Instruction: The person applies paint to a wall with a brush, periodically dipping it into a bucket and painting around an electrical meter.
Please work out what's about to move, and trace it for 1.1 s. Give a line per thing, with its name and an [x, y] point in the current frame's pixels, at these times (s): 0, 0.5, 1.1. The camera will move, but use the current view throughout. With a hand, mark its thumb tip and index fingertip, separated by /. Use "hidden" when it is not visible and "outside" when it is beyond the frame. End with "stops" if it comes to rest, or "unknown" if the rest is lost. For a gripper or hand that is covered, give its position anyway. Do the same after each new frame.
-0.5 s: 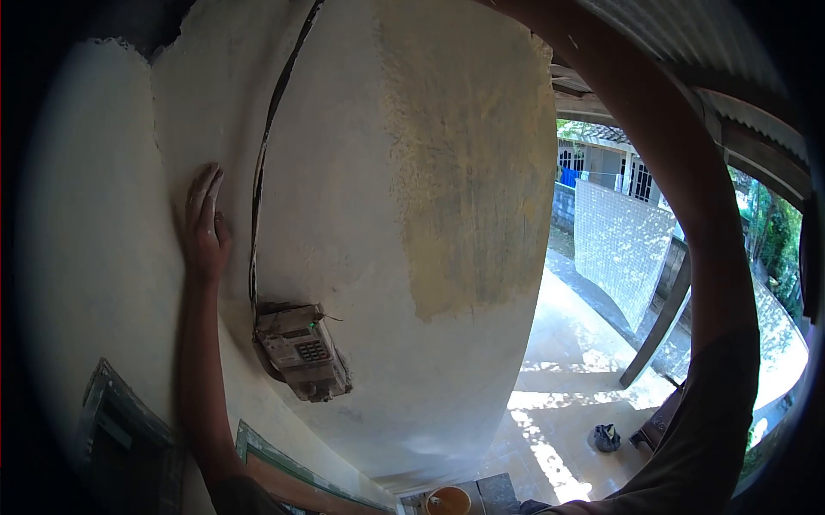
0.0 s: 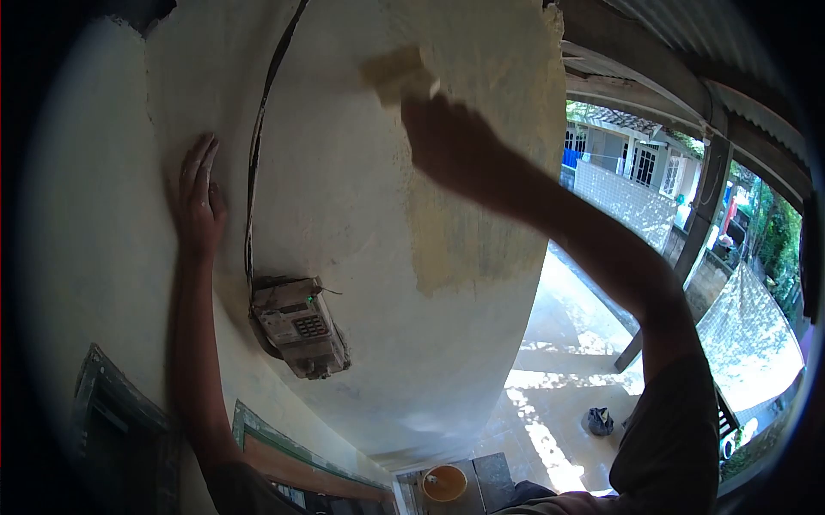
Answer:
wide paint brush: [402, 80] [456, 401] [449, 437]
left hand: [204, 181]/[215, 140] [209, 172]/[216, 140] [371, 467]/[369, 464]
right hand: [427, 134]/[422, 112] [473, 415]/[470, 399] [474, 449]/[468, 434]

